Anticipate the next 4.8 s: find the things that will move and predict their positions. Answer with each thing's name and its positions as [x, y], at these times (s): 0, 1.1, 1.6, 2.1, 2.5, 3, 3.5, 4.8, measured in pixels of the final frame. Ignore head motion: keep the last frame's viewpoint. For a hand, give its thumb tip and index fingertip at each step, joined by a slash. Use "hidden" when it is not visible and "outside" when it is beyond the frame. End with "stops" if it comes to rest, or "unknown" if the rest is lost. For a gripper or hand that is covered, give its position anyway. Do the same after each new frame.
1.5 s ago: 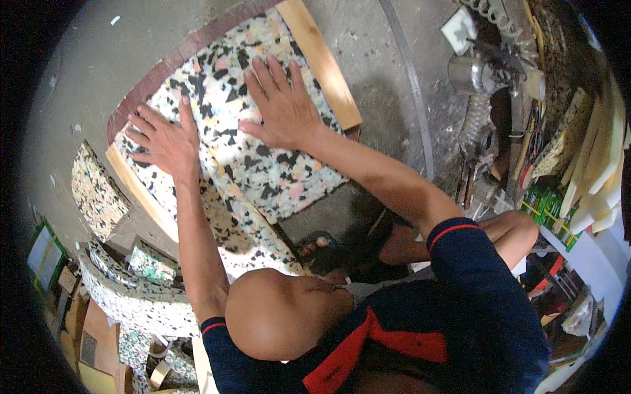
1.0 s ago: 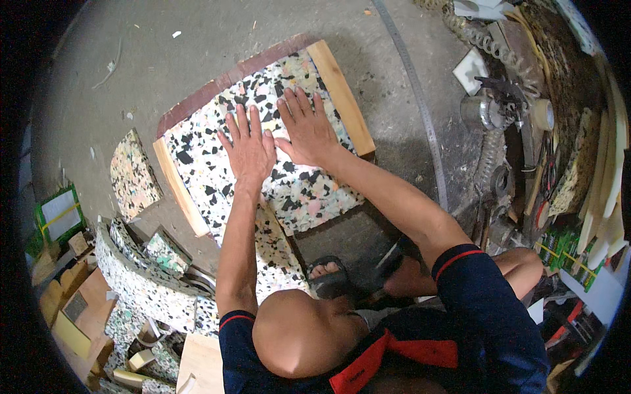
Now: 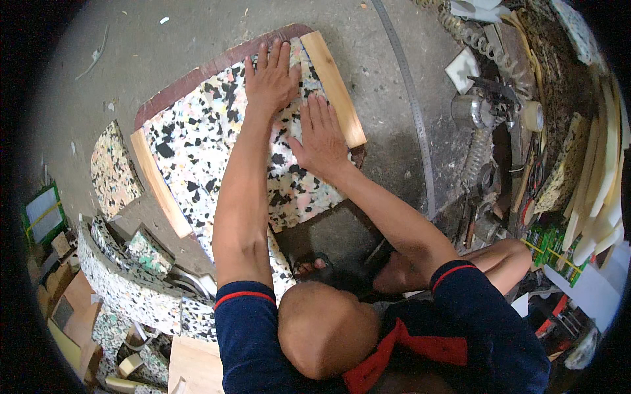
long speckled foam strip: [212, 182] [226, 199] [220, 208] [227, 195] stops
short speckled foam piece: [291, 138] [300, 146] [323, 150] [316, 152] stops
maroon seat board with wooden side strips: [248, 128] [265, 133] [281, 130] stops
long steel ruler: [414, 103] [414, 103] [414, 103] [402, 61] [409, 79] [426, 112] [259, 184] [264, 181]
left hand: [296, 66]/[283, 43] [170, 170]/[174, 170] [291, 163]/[257, 141] [283, 149]/[247, 131] [279, 150]/[242, 130] [186, 207]/[183, 199] [174, 189]/[185, 186] [180, 187]/[181, 194]
right hand: [290, 138]/[306, 103] [359, 151]/[386, 139] [395, 154]/[410, 143] [427, 173]/[435, 167] [424, 169]/[431, 168] [449, 180]/[456, 181] [401, 212]/[411, 202] [398, 197]/[407, 199]

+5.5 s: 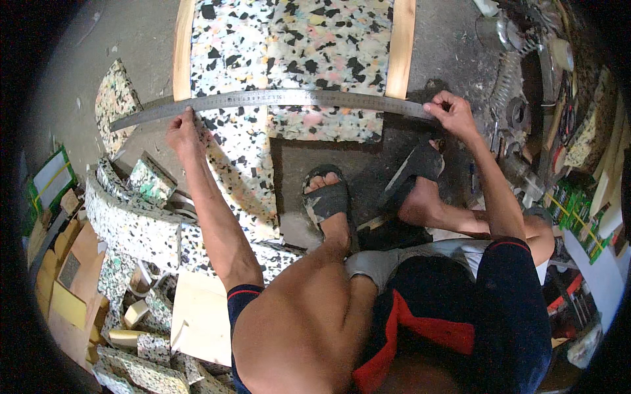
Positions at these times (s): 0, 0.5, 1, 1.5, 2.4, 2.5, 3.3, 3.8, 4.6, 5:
long steel ruler: [276, 98] [300, 98] [268, 90] stops
blue marker pen: hidden [474, 179] [484, 158] [502, 108] [318, 153] [318, 151] [468, 38] [386, 48] [210, 84] [206, 85]
blue pen cap: hidden [472, 169] [474, 152] [477, 118] [310, 157] [311, 155] [303, 131] [300, 122] hidden hidden
left hand: [187, 108]/[188, 116] [193, 120]/[186, 122] [323, 162]/[318, 150] [353, 154]/[344, 138] [324, 158]/[312, 137] [325, 158]/[314, 139] [321, 178]/[314, 176] [304, 130]/[290, 119] [313, 126]/[302, 111] [313, 124]/[303, 109]
right hand: [425, 106]/[435, 106] [510, 123]/[513, 125] [470, 170]/[471, 168] [496, 99]/[493, 101] [346, 144]/[335, 135] [346, 142]/[335, 135] [491, 24]/[478, 28] [401, 36]/[392, 41] [219, 85]/[217, 82] [212, 88]/[208, 86]

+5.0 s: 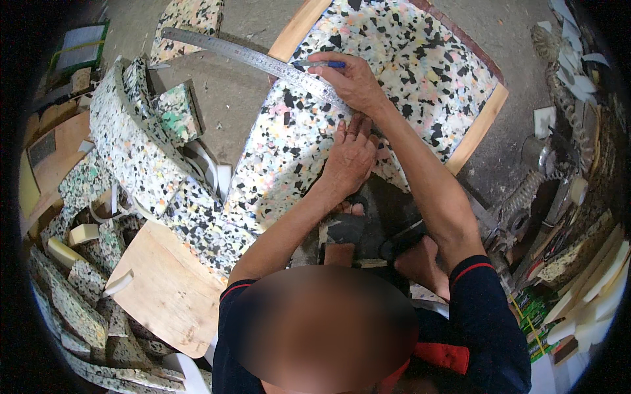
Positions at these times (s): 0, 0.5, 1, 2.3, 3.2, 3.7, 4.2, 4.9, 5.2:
blue marker pen: [317, 64] [326, 69] [399, 114] [460, 163] [298, 52] [308, 58] [441, 151] [453, 158] [400, 110]
blue pen cap: hidden hidden [373, 142] [365, 143] hidden hidden [362, 150] [362, 152] hidden
left hand: [371, 155]/[370, 138] [372, 154]/[368, 138] [368, 150]/[366, 136] [363, 145]/[359, 136] [364, 157]/[364, 143] [364, 158]/[365, 143] [359, 153]/[356, 144] [358, 154]/[356, 144] [361, 156]/[362, 144]
right hand: [315, 69]/[308, 64] [325, 76]/[319, 69] [396, 119]/[389, 110] [458, 169]/[452, 160] [301, 60]/[316, 57] [301, 64]/[300, 60] [439, 159]/[431, 147] [452, 163]/[448, 157] [398, 117]/[408, 115]

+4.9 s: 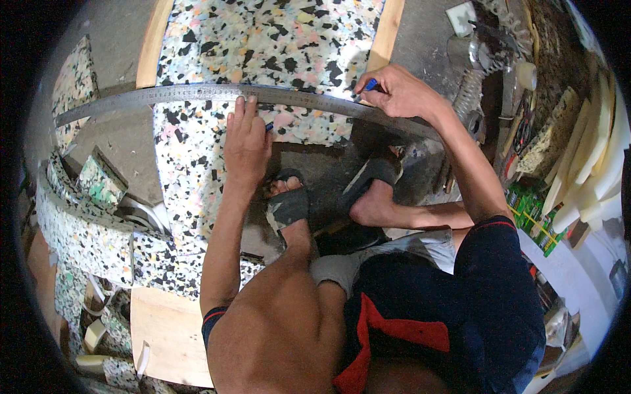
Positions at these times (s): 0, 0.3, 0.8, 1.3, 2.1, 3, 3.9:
long steel ruler: [242, 94] [242, 94] [242, 94] [242, 94] [242, 94] [242, 94] [235, 77]
blue marker pen: [365, 90] [284, 68] [137, 69] [170, 64] [255, 68] [291, 69] [361, 103]
left hand: [266, 131]/[259, 122] [270, 131]/[264, 119] [273, 133]/[268, 120] [274, 131]/[267, 123] [269, 131]/[262, 121] [269, 129]/[262, 122] [253, 161]/[232, 148]
right hand: [365, 96]/[360, 91] [283, 76]/[295, 69] [141, 77]/[158, 68] [166, 71]/[160, 69] [250, 80]/[240, 73] [294, 81]/[304, 77] [357, 113]/[370, 100]

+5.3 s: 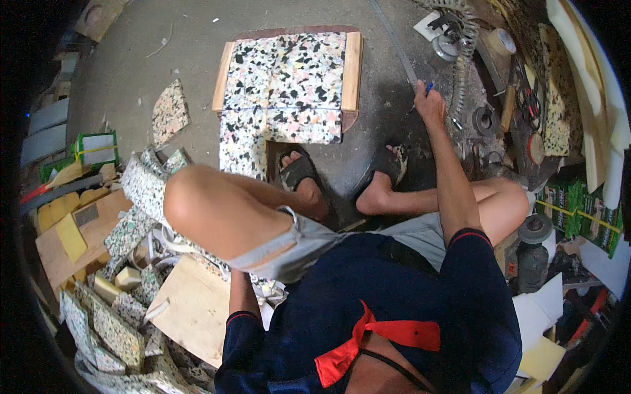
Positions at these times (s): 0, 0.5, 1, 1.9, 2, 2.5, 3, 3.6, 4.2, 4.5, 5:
long speckled foam strip: [245, 110] [245, 110] [245, 110] [245, 110] [245, 110] [245, 110] [245, 110] [245, 110] [245, 110] [244, 113] [221, 99]
long steel ruler: [396, 41] [374, 53] stops
blue marker pen: [422, 97] [285, 66] [298, 69] [275, 67] [282, 72] [291, 84] [298, 86] [324, 120] [384, 130] hidden hidden
blue pen cap: hidden hidden [291, 116] [290, 115] [291, 115] [277, 117] [284, 119] [312, 138] [381, 122] hidden hidden
right hand: [418, 85]/[420, 95] [285, 72]/[284, 70] [297, 73]/[297, 71] [277, 72]/[276, 67] [282, 77]/[282, 71] [296, 85]/[294, 87] [300, 88]/[299, 92] [318, 115]/[321, 118] [373, 139]/[390, 137] [338, 137]/[351, 143] [339, 121]/[342, 125]

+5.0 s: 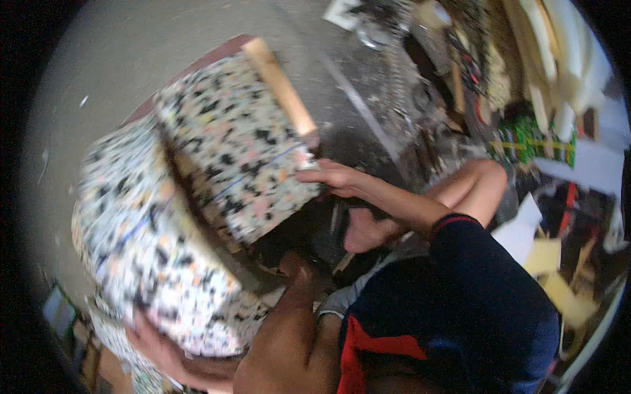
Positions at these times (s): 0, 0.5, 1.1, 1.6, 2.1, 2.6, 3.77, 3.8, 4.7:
long speckled foam strip: [143, 231] [87, 232] [168, 223] [184, 225] [199, 231] [213, 202] [215, 217] stops
short speckled foam piece: [237, 146] [203, 78] [207, 87] [207, 87] [190, 61] [199, 69] hidden hidden hidden
wooden-handled knife: [456, 69] [456, 69] [445, 71] [310, 132] [204, 41] [267, 71] [258, 207] [256, 207] [262, 211]
left hand: [130, 312]/[126, 314] [121, 353]/[105, 342] [156, 275]/[154, 276] [172, 271]/[175, 268] [175, 277]/[176, 263] [189, 210]/[179, 213] [200, 200]/[183, 195] stops
right hand: [295, 178]/[292, 174] [268, 124]/[282, 99] [453, 94]/[459, 90] [315, 167]/[318, 165] [218, 72]/[229, 66] [287, 97]/[302, 85] [298, 209]/[272, 199] stops

